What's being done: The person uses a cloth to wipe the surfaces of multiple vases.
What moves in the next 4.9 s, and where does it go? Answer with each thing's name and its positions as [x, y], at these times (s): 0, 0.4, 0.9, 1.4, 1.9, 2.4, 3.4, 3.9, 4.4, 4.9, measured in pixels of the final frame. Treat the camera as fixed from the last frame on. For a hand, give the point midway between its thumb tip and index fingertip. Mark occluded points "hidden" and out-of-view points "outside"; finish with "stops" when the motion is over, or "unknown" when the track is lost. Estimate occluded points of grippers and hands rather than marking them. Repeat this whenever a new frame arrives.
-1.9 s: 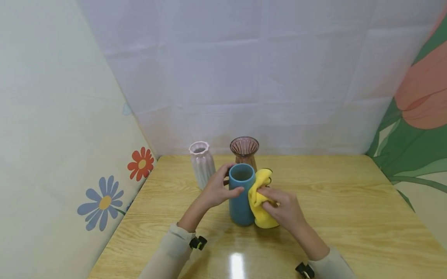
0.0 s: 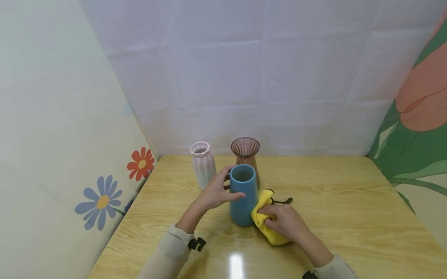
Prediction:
blue ceramic vase: [244, 196] [244, 197] [244, 196] [250, 195] [256, 193] [261, 191] [273, 185] [276, 180] [279, 176] [282, 173]
yellow cleaning cloth: [268, 218] [269, 221] [277, 217] [287, 213] [294, 209] [303, 206] [319, 198] [326, 194] [334, 192] [343, 190]
left hand: [236, 180] [236, 181] [237, 180] [243, 179] [249, 177] [253, 174] [267, 167] [271, 163] [273, 158] [275, 155]
right hand: [254, 216] [254, 221] [263, 211] [275, 202] [284, 197] [294, 193] [312, 185] [319, 182] [326, 179] [335, 178]

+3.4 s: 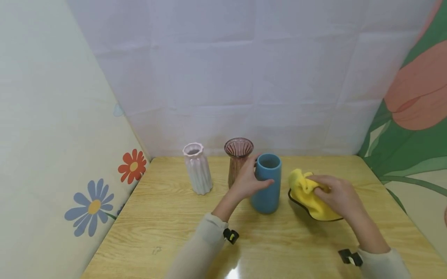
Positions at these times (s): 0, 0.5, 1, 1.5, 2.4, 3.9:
blue ceramic vase: [266, 184] [269, 179] [272, 176] [275, 172] [279, 168] [279, 168]
yellow cleaning cloth: [312, 196] [319, 193] [326, 190] [334, 188] [338, 188] [325, 201]
left hand: [260, 167] [264, 162] [266, 158] [268, 155] [273, 151] [272, 151]
right hand: [304, 184] [311, 181] [318, 178] [327, 176] [330, 177] [307, 202]

